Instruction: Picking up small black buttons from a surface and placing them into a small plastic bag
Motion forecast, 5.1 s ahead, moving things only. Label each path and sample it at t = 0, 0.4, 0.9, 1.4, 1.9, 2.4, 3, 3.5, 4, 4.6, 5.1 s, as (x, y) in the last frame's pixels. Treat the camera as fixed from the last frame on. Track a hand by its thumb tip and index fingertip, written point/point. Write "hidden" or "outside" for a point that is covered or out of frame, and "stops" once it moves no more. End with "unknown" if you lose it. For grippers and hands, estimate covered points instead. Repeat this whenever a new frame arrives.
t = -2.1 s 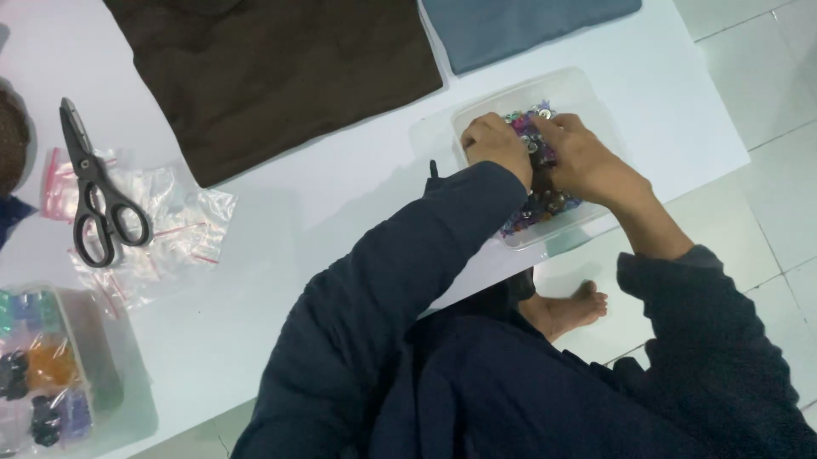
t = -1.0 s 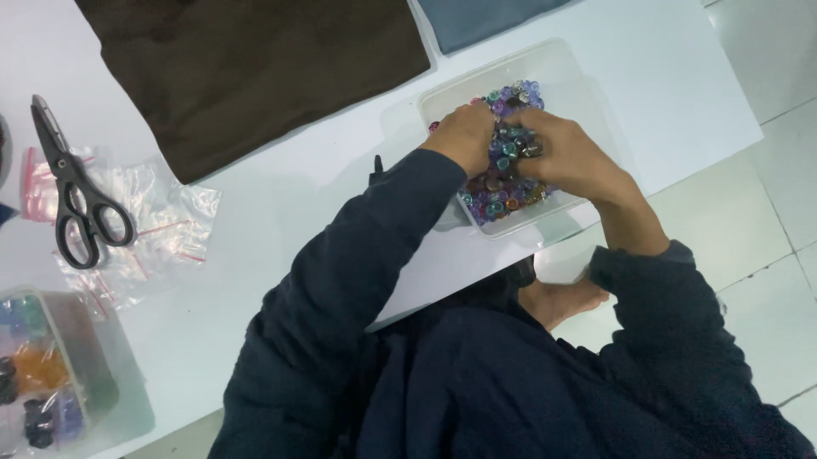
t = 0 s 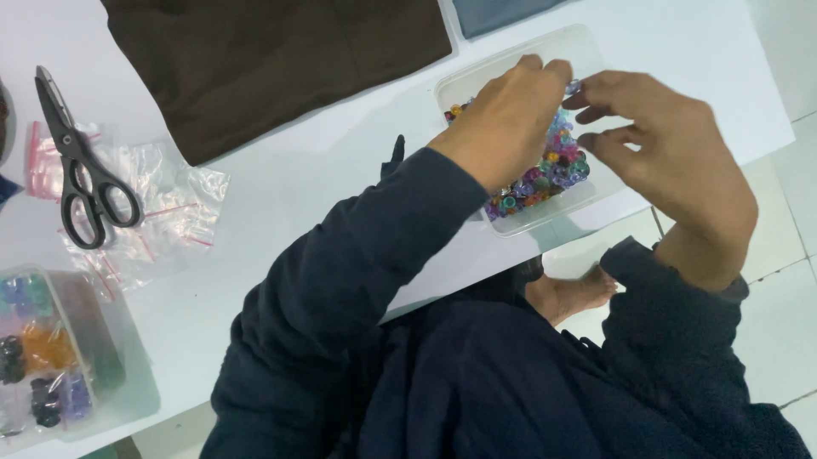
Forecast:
small dark button: hidden hidden hidden hidden hidden hidden (385, 200) (359, 198) stops
bunch of colorful buttons: (549, 166) (528, 149) (532, 143) (534, 154) (525, 142) (518, 135) stops
left hand: (527, 124)/(559, 100) (497, 140)/(489, 114) (523, 176)/(530, 112) (539, 118)/(554, 97) (497, 144)/(496, 150) (504, 150)/(502, 147) (369, 206)/(366, 204) (347, 198)/(345, 185) (489, 167)/(490, 176) (501, 159)/(495, 182) (509, 179)/(504, 175)
right hand: (599, 142)/(573, 102) (556, 179)/(528, 126) (541, 164)/(527, 131) (561, 137)/(541, 105) (541, 154)/(526, 144) (528, 150)/(521, 140) (375, 204)/(373, 200) (363, 193)/(357, 188) (525, 178)/(518, 162) (521, 188)/(520, 182) (516, 177)/(517, 170)

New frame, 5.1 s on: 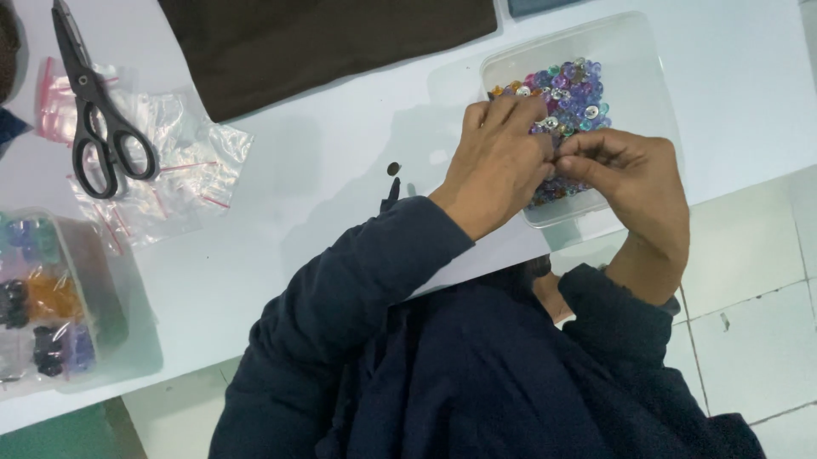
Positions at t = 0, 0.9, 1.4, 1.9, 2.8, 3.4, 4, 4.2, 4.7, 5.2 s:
left hand: (550, 164)/(544, 159) (381, 170)/(383, 157) (500, 154)/(504, 148) (552, 147)/(545, 166) (386, 160)/(397, 149) (453, 152)/(465, 133) (549, 152)/(549, 163) (548, 153)/(548, 159) (534, 146)/(539, 158) (545, 169)/(536, 173)
right hand: (560, 162)/(561, 154) (402, 159)/(389, 154) (540, 145)/(527, 136) (581, 157)/(577, 165) (408, 174)/(397, 163) (467, 180)/(459, 171) (592, 165)/(564, 149) (591, 162)/(566, 158) (584, 155)/(559, 149) (558, 180)/(558, 146)

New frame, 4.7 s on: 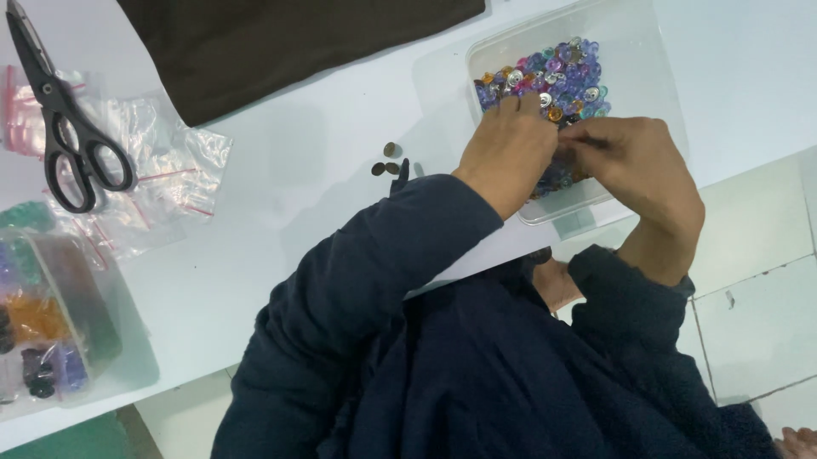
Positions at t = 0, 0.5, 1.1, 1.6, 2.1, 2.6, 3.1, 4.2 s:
small dark button: hidden hidden hidden hidden hidden hidden (460, 169) (400, 170)
left hand: (528, 139)/(535, 151) (539, 168)/(530, 173) (354, 177)/(359, 155) (385, 164)/(389, 146) (524, 168)/(518, 176) (522, 155)/(516, 149) (449, 168)/(448, 155) (513, 160)/(514, 173)
right hand: (580, 149)/(555, 143) (552, 180)/(552, 144) (406, 172)/(383, 163) (453, 210)/(440, 202) (555, 167)/(538, 162) (542, 158)/(528, 146) (465, 167)/(456, 161) (546, 177)/(547, 176)

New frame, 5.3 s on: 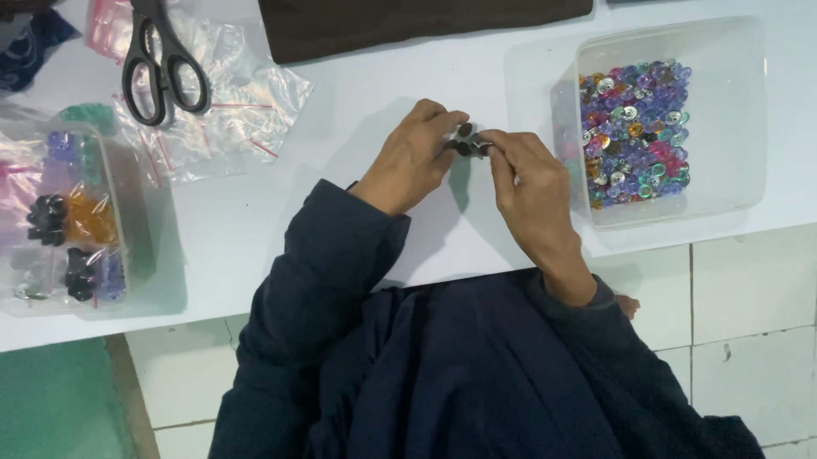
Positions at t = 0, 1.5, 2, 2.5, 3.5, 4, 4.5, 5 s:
small dark button: hidden hidden (580, 140) (486, 158) hidden hidden hidden hidden
bunch of colorful buttons: (634, 134) (634, 134) (634, 134) (634, 134) (649, 132) (647, 142) (652, 137) (652, 137)
left hand: (449, 149)/(464, 119) (625, 125)/(631, 129) (538, 132)/(565, 126) (446, 145)/(463, 122) (599, 141)/(608, 152) (618, 118)/(615, 130) (666, 93)/(687, 94) (544, 149)/(572, 124)
right hand: (495, 146)/(483, 133) (668, 145)/(661, 135) (599, 136)/(595, 135) (491, 142)/(494, 138) (654, 168)/(651, 167) (667, 95)/(664, 78) (685, 126)/(686, 95) (561, 165)/(552, 159)

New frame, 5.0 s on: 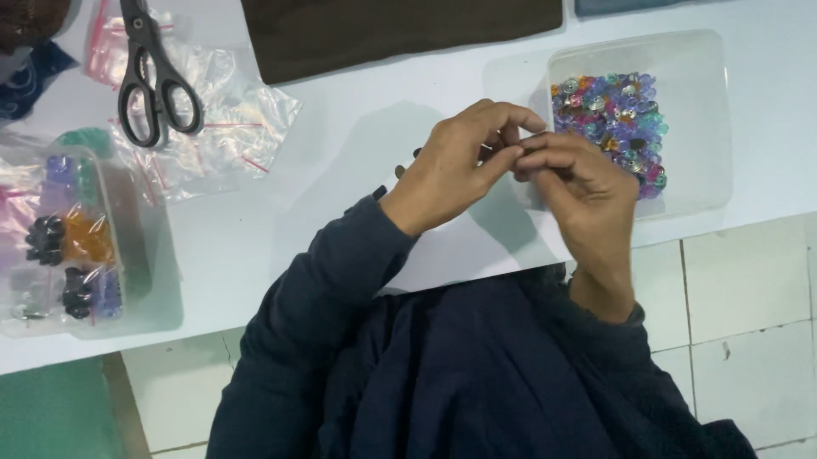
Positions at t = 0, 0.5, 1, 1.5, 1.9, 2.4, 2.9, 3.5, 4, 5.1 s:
bunch of colorful buttons: (613, 122) (613, 122) (613, 122) (621, 138) (614, 134) stops
left hand: (514, 152)/(538, 127) (422, 167)/(440, 146) (591, 139)/(610, 130) (592, 128)/(595, 131) (633, 127)/(622, 123) (468, 164)/(472, 158) (477, 151)/(492, 139) (615, 152)/(618, 156) (621, 166)/(643, 149) (443, 174)/(441, 135)
right hand: (532, 166)/(522, 161) (461, 165)/(444, 150) (654, 126)/(643, 114) (645, 144)/(624, 131) (637, 128)/(644, 119) (489, 164)/(479, 158) (502, 180)/(491, 168) (659, 149)/(654, 166) (664, 137)/(663, 125) (463, 173)/(473, 124)

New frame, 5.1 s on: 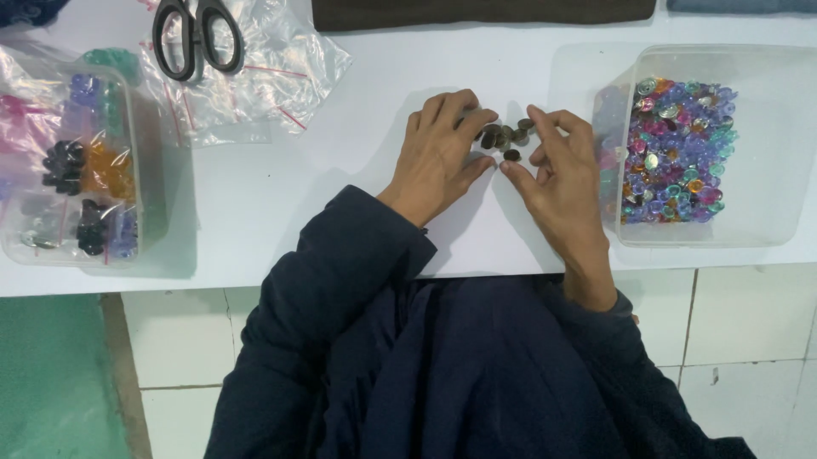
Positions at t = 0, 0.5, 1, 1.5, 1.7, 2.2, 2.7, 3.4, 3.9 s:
bunch of colorful buttons: (677, 150) (677, 150) (677, 150) (677, 150) (684, 167) (699, 154) (712, 147) stops
left hand: (485, 160)/(492, 117) (470, 162)/(480, 117) (471, 161)/(482, 125) (676, 141)/(701, 123) (674, 121)/(687, 118) (639, 134)/(656, 143) (695, 152)/(716, 156) (616, 172)/(637, 176) (487, 167)/(499, 162)
right hand: (510, 162)/(532, 110) (497, 152)/(502, 122) (490, 158)/(493, 124) (712, 128)/(714, 110) (727, 145)/(708, 132) (729, 161)/(691, 150) (734, 163)/(718, 149) (631, 179)/(635, 166) (532, 162)/(517, 148)

